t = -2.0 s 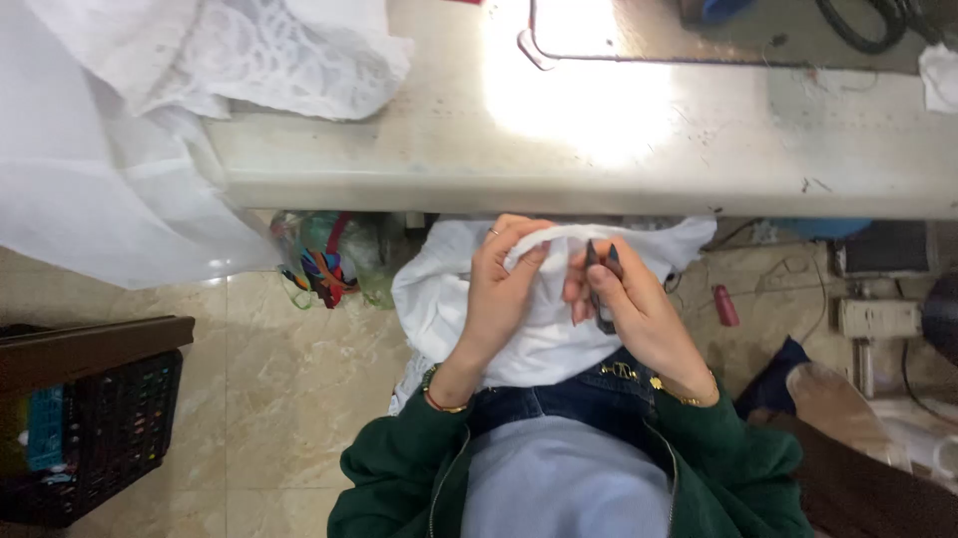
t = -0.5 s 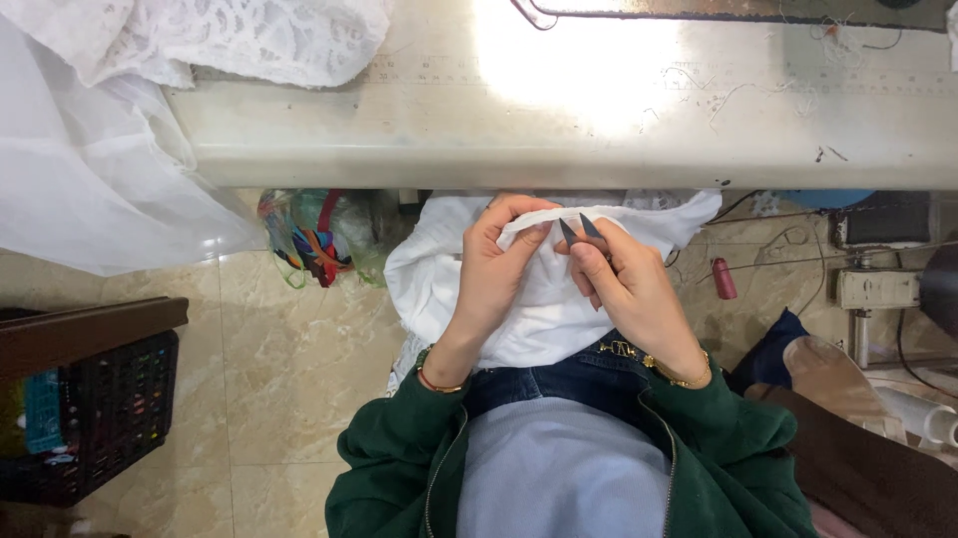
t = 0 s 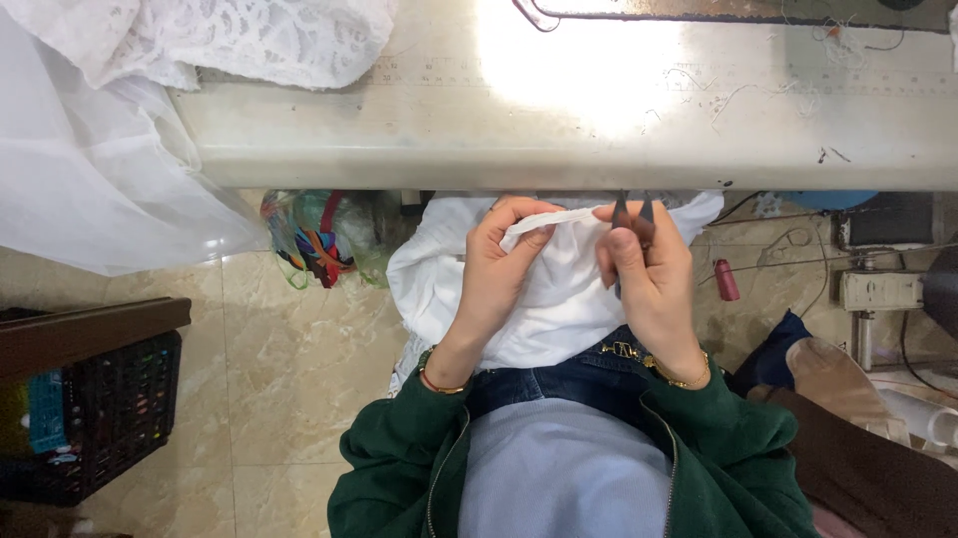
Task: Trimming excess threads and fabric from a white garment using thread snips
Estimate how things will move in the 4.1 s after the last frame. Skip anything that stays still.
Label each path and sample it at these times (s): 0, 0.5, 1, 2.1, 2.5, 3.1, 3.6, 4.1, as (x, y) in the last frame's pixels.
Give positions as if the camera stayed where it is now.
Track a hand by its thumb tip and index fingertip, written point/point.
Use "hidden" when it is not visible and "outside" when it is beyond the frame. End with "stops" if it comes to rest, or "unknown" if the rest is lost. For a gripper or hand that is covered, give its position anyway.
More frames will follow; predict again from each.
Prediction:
black thread snips: (632, 242) (637, 253) (644, 242) (660, 232) (616, 241) (608, 241) (613, 241) (633, 246)
left hand: (553, 224)/(556, 214) (575, 242)/(574, 226) (576, 237)/(577, 228) (561, 227)/(566, 218) (567, 228)/(569, 218) (566, 228)/(570, 217) (575, 237)/(577, 222) (567, 234)/(575, 224)
right hand: (618, 226)/(599, 218) (580, 231)/(597, 234) (617, 211)/(632, 226) (649, 242)/(654, 211) (588, 251)/(608, 244) (582, 244)/(600, 248) (589, 250)/(599, 234) (595, 229)/(610, 239)

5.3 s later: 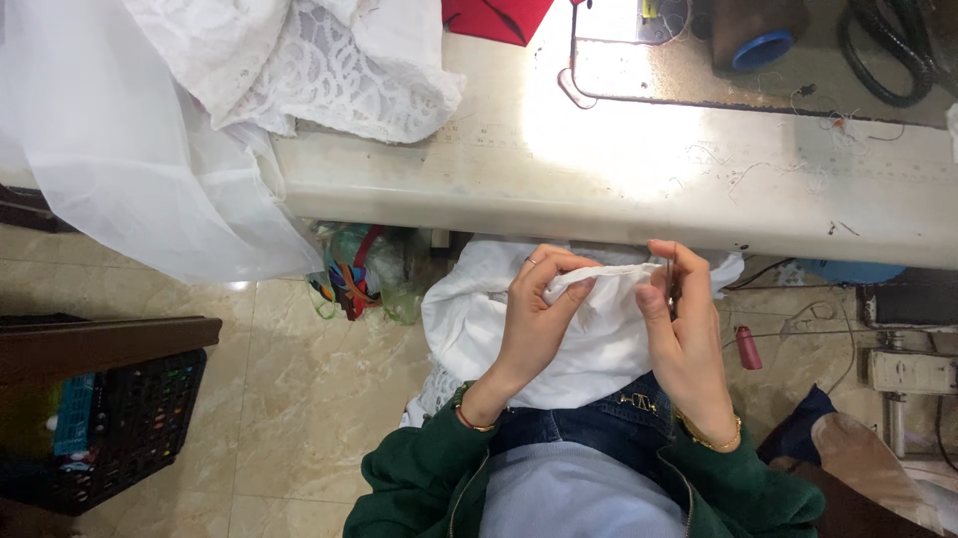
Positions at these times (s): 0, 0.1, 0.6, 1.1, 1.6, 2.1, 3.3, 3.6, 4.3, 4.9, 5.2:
black thread snips: (672, 291) (672, 293) (636, 309) (608, 302) (608, 302) (606, 303) (634, 299) (649, 302) (648, 311) (648, 310) (655, 302)
left hand: (591, 279)/(597, 268) (589, 280)/(597, 267) (582, 271)/(586, 256) (580, 271)/(585, 259) (582, 274)/(586, 261) (582, 277)/(589, 259) (584, 274)/(587, 259) (607, 297)/(597, 279) (604, 298)/(596, 287) (615, 298)/(611, 291) (619, 295)/(615, 290)
right hand: (647, 281)/(656, 248) (655, 282)/(648, 247) (635, 301)/(622, 267) (602, 303)/(595, 261) (602, 303)/(597, 261) (600, 304)/(599, 261) (628, 282)/(611, 254) (599, 287)/(599, 275) (602, 295)/(600, 285) (613, 284)/(627, 293) (629, 273)/(641, 289)

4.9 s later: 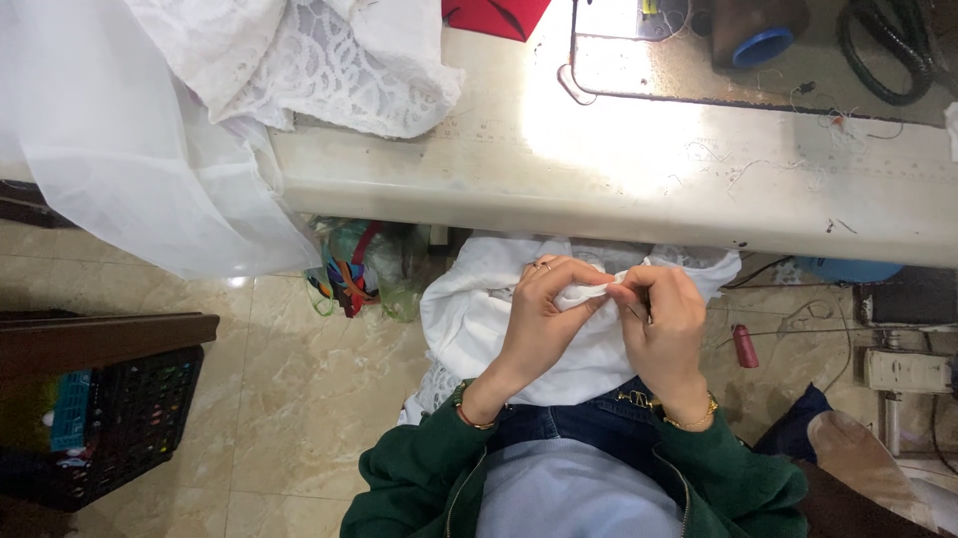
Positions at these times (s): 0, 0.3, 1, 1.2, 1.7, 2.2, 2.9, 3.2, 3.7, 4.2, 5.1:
black thread snips: (647, 306) (654, 299) (668, 284) (663, 288) (628, 297) (615, 288) (655, 295) (648, 301) (655, 311) (652, 311) (674, 307)
left hand: (614, 294)/(609, 286) (617, 291)/(614, 286) (593, 273)/(591, 266) (590, 271)/(587, 261) (584, 268)/(582, 259) (589, 271)/(587, 264) (601, 283)/(598, 268) (602, 288)/(609, 272) (610, 289)/(614, 277) (610, 296)/(613, 291) (593, 284)/(597, 274)
right hand: (611, 280)/(625, 289) (627, 269)/(639, 285) (655, 285)/(655, 260) (647, 290)/(643, 274) (613, 303)/(612, 301) (599, 292)/(612, 291) (607, 297)/(634, 264) (607, 286)/(617, 274) (609, 287)/(621, 282) (619, 278)/(617, 287) (630, 282)/(633, 283)

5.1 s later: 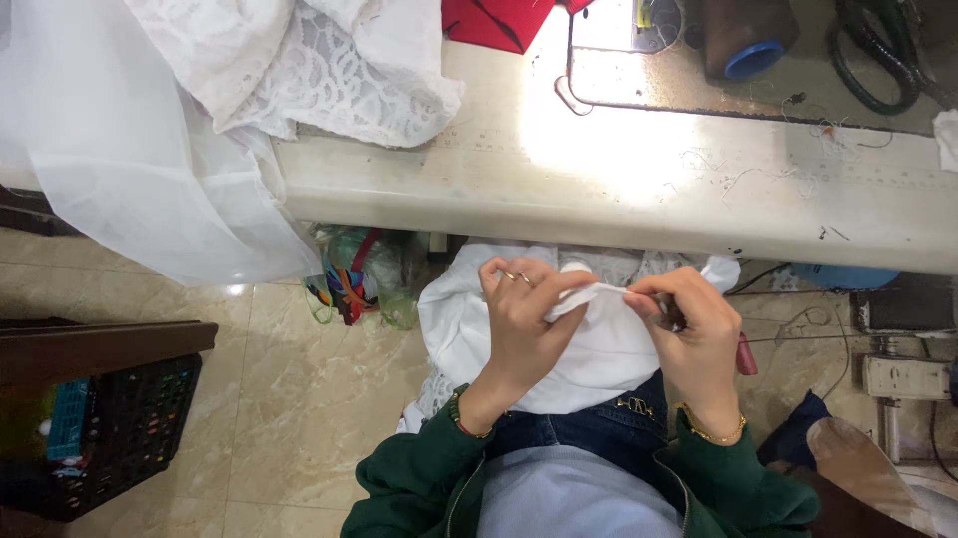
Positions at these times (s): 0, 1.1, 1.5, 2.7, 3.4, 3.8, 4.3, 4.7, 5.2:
black thread snips: (669, 312) (645, 330) (694, 301) (618, 290) (685, 286) (641, 302) (650, 287) (665, 287) (647, 301)
left hand: (589, 290)/(593, 280) (573, 278)/(589, 276) (563, 264)/(569, 248) (574, 273)/(590, 268) (571, 271)/(585, 265) (590, 280)/(593, 262) (586, 276)/(591, 261) (584, 273)/(586, 256) (580, 273)/(582, 257)
right hand: (625, 288)/(629, 289) (616, 291)/(615, 290) (653, 286)/(672, 253) (582, 263)/(588, 266) (668, 254)/(664, 242) (587, 276)/(591, 276) (625, 259)/(636, 275) (631, 260)/(644, 276) (620, 297)/(651, 287)

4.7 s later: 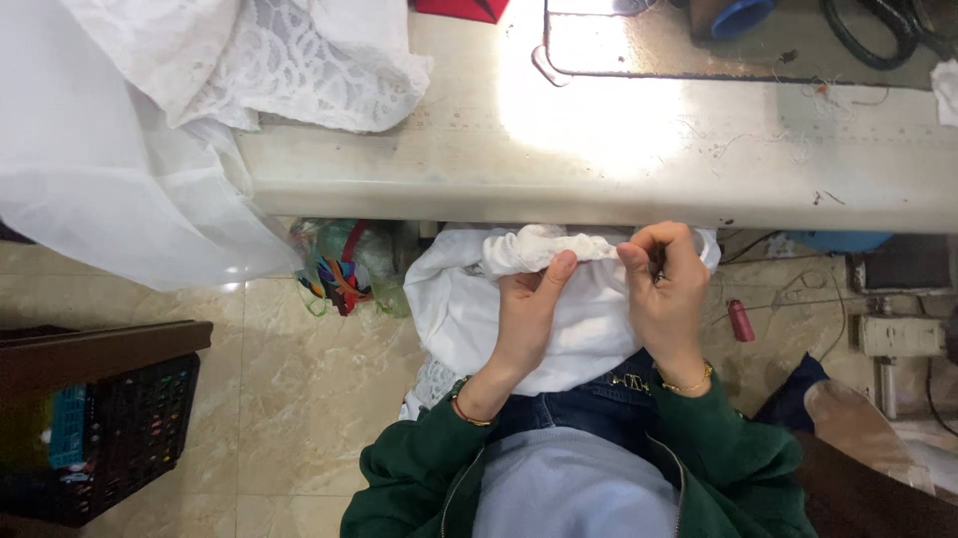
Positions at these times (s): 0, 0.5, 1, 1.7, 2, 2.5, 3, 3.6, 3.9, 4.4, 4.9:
black thread snips: (657, 265) (639, 280) (625, 270) (656, 299) (653, 299) (667, 292) (688, 278) (610, 292) (606, 289) (606, 288) (633, 289)
left hand: (573, 254)/(575, 236) (569, 254)/(571, 237) (568, 258)/(565, 232) (590, 273)/(560, 222) (600, 290)/(578, 289) (587, 284)/(590, 275) (584, 270)/(579, 268) (575, 265)/(579, 256) (572, 263)/(577, 256) (574, 265)/(576, 256) (584, 279)/(586, 267)
right hand: (621, 238)/(635, 254) (611, 277)/(643, 265) (600, 265)/(625, 266) (606, 280)/(606, 280) (606, 283)/(603, 278) (620, 277)/(630, 280) (640, 264)/(673, 231) (599, 296)/(589, 245) (594, 292)/(581, 249) (594, 289)/(584, 246) (582, 275)/(581, 264)

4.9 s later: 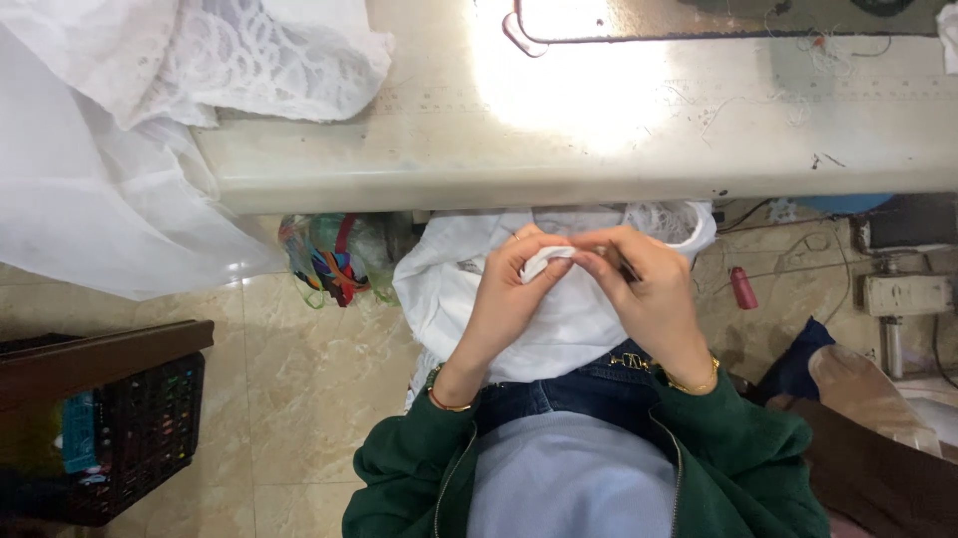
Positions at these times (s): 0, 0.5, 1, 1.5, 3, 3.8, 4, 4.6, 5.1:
black thread snips: (626, 267) (633, 271) (651, 258) (650, 248) (637, 248) (664, 267) (630, 299) (687, 253) (690, 275)
left hand: (575, 260)/(577, 247) (570, 252)/(571, 244) (572, 252)/(571, 244) (588, 255)/(590, 255) (580, 252)/(583, 247) (635, 302)/(638, 292) (597, 261)/(595, 292) (544, 239)/(576, 239) (560, 238)/(570, 228)
right hand: (572, 255)/(570, 245) (596, 243)/(610, 255) (618, 228)/(634, 244) (625, 217)/(639, 232) (599, 259)/(629, 219) (616, 239)/(621, 240) (588, 276)/(592, 275) (655, 244)/(659, 243) (684, 262)/(665, 207)

